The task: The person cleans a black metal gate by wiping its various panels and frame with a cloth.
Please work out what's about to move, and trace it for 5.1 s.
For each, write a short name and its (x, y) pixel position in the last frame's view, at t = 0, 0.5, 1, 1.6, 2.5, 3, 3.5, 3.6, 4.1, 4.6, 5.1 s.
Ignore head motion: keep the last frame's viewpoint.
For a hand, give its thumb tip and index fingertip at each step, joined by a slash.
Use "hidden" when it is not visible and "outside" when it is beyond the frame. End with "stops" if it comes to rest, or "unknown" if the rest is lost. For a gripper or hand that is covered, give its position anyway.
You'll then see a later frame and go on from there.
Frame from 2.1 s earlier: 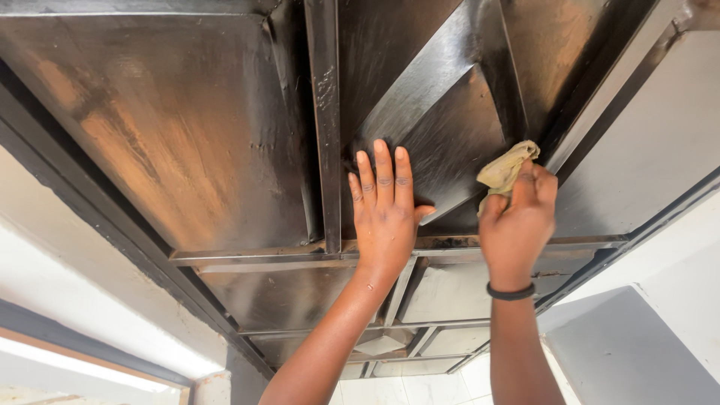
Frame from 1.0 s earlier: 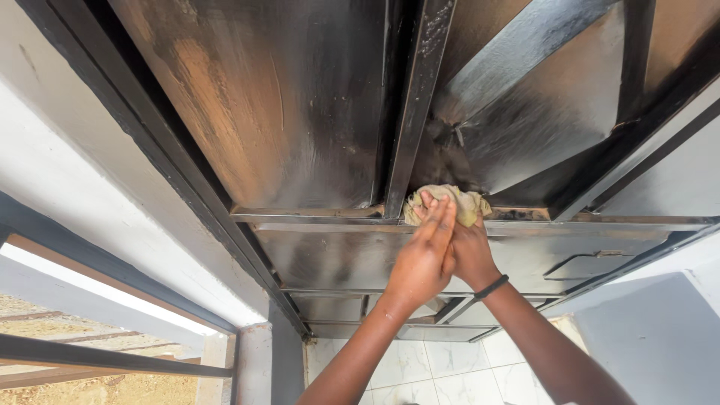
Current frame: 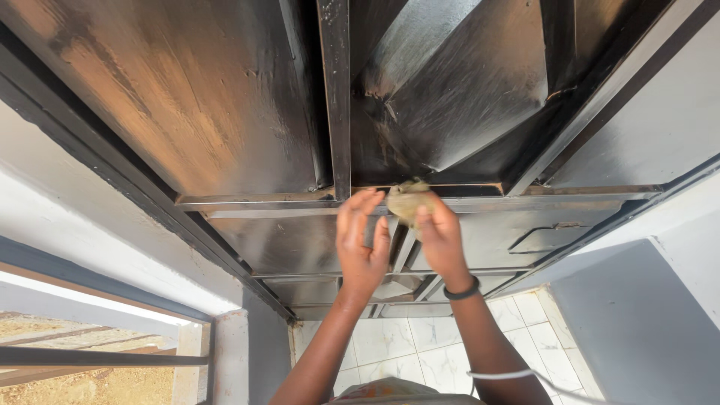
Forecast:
olive-green cleaning cloth: (408, 202) (458, 246) (476, 241) outside outside outside (564, 116) (572, 102) (577, 93) (512, 212) (609, 206)
left hand: (382, 219)/(379, 194) (442, 236)/(441, 230) (476, 239)/(474, 236) (618, 122)/(650, 58) (586, 61)/outside (599, 48)/outside (608, 4)/outside (607, 12)/outside (615, 16)/outside (628, 30)/outside (655, 154)/(692, 125)
right hand: (421, 208)/(413, 191) (491, 229)/(460, 217) (496, 262)/(499, 240) outside (669, 15)/outside outside (528, 137)/(523, 122) (536, 124)/(532, 103) (529, 114)/(530, 89) (518, 218)/(513, 194) (615, 197)/(623, 172)

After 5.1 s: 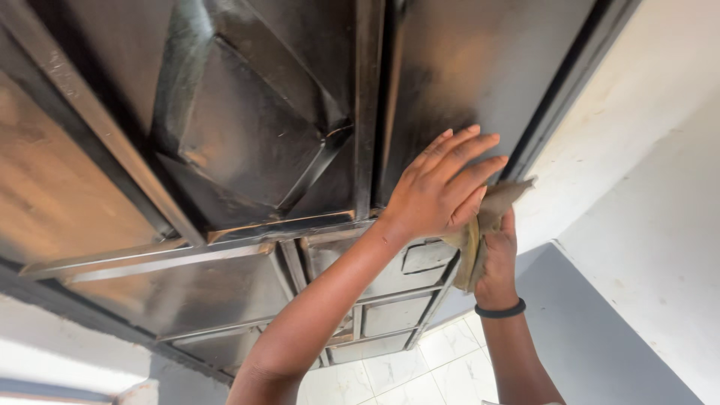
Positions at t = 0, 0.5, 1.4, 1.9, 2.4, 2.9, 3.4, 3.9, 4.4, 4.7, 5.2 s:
olive-green cleaning cloth: (481, 225) (492, 182) outside outside outside (546, 61) (483, 182) (501, 101) outside (511, 78) (468, 182)
left hand: (484, 185)/(501, 159) (501, 160)/(500, 156) (466, 51)/(482, 8) (463, 51)/(479, 14) (462, 57)/(478, 24) (464, 49)/(476, 27) (461, 61)/(489, 25) (470, 85)/(494, 36) (468, 77)/(494, 35) stops
right hand: (481, 218)/(489, 193) (480, 179)/(514, 145) (529, 34)/outside (535, 7)/outside (552, 31)/outside (539, 84)/(581, 34) (485, 171)/(509, 152) (502, 92)/(527, 73) outside (523, 88)/(521, 66) (476, 193)/(474, 167)

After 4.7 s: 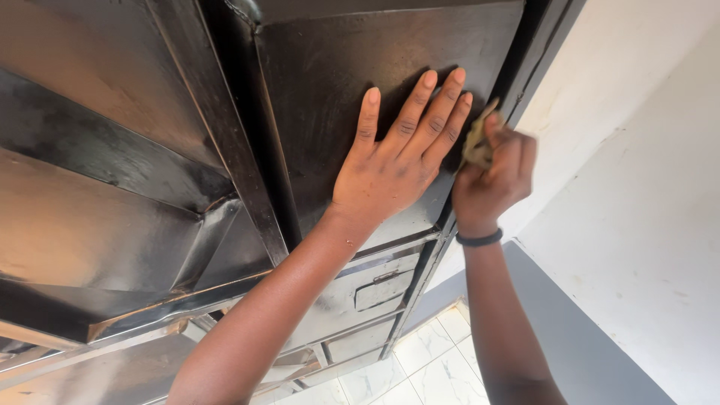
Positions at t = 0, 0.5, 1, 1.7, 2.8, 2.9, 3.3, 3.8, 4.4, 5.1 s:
olive-green cleaning cloth: (479, 137) (445, 231) (459, 232) (415, 250) (442, 224) (436, 226) (434, 233) (357, 268) (314, 298) (386, 309)
left hand: (430, 138)/(458, 95) (428, 139)/(461, 100) (416, 130)/(445, 98) (422, 140)/(432, 112) (422, 132)/(428, 116) (420, 133)/(428, 115) (426, 139)/(431, 122) (417, 173)/(421, 150) (316, 242)/(332, 222) (312, 256)/(330, 244)
right hand: (493, 146)/(490, 127) (454, 241)/(449, 216) (459, 231)/(476, 215) (411, 246)/(412, 233) (446, 224)/(448, 208) (439, 229)/(440, 210) (432, 230)/(441, 210) (357, 261)/(353, 242) (318, 283)/(314, 267) (394, 305)/(389, 271)

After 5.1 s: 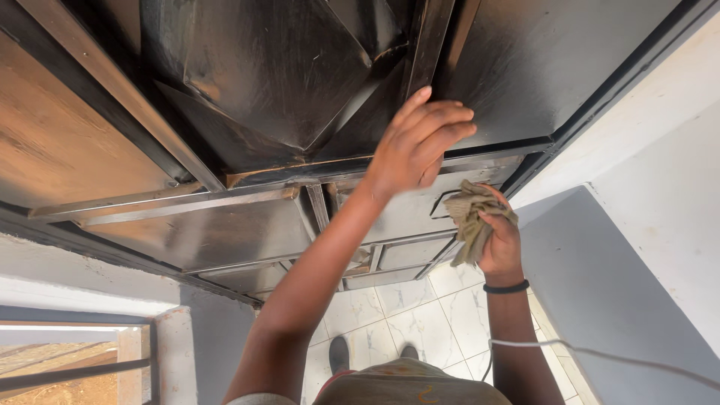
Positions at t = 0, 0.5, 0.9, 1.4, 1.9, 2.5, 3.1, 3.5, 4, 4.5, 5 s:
olive-green cleaning cloth: (471, 219) (481, 229) (443, 230) (459, 230) (424, 278) (456, 275) (438, 248) (451, 253) (465, 276) (457, 257) (447, 164)
left hand: (442, 141)/(465, 129) (467, 224)/(466, 204) (410, 186)/(422, 195) (450, 206)/(454, 202) (421, 219)/(419, 207) (413, 284)/(414, 269) (430, 249)/(431, 240) (440, 251)/(444, 236) (463, 253)/(465, 224) (451, 233)/(450, 224) (423, 197)/(415, 187)
right hand: (483, 214)/(479, 186) (489, 229)/(487, 198) (505, 213)/(490, 214) (500, 215)/(487, 211) (442, 262)/(437, 244) (482, 270)/(477, 249) (456, 243)/(449, 235) (463, 238)/(459, 225) (472, 231)/(457, 225) (471, 222)/(463, 216) (454, 175)/(454, 156)

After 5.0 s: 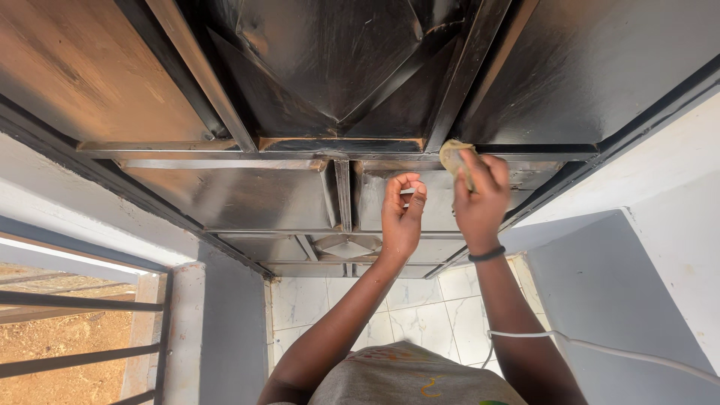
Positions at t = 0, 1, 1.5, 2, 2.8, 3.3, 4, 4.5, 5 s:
olive-green cleaning cloth: (454, 158) (450, 193) (454, 204) (429, 178) (471, 160) (567, 177) (536, 187) (541, 170) (411, 173)
left hand: (425, 189)/(418, 178) (422, 193)/(418, 174) (418, 195)/(414, 171) (416, 195)/(414, 168) (424, 193)/(428, 170) (481, 174)/(499, 161) (484, 176)/(504, 157) (512, 184)/(532, 158) (409, 220)/(409, 188)
right hand: (461, 171)/(463, 150) (450, 184)/(437, 162) (469, 189)/(478, 176) (435, 184)/(439, 153) (481, 175)/(471, 149) (585, 175)/(607, 154) (536, 173)/(538, 153) (528, 169)/(541, 166) (379, 199)/(387, 190)

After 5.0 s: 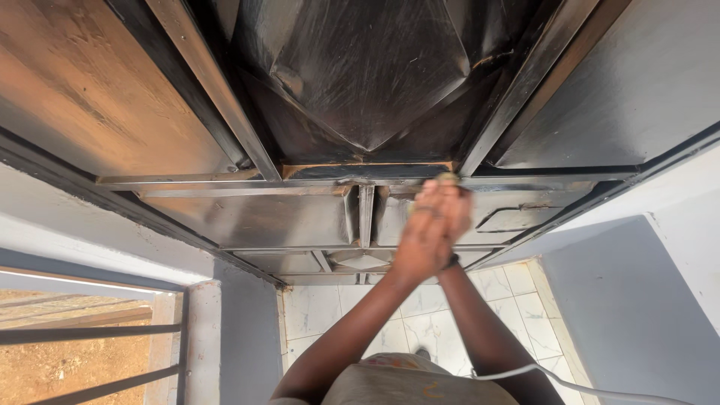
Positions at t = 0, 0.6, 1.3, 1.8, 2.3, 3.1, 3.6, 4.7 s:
olive-green cleaning cloth: (446, 182) (456, 220) (460, 218) (296, 160) (311, 169) (322, 164) (359, 166) (467, 263)
left hand: (444, 229)/(444, 197) (346, 216)/(357, 200) (369, 203)/(381, 191) (274, 174)/(260, 154) (282, 175)/(261, 157) (289, 174)/(268, 157) (274, 181)/(264, 170) (360, 198)/(360, 181)
right hand: (412, 207)/(420, 199) (473, 215)/(472, 195) (477, 205)/(491, 201) (296, 175)/(290, 155) (318, 194)/(304, 170) (325, 182)/(311, 166) (356, 178)/(355, 166) (487, 223)/(471, 207)

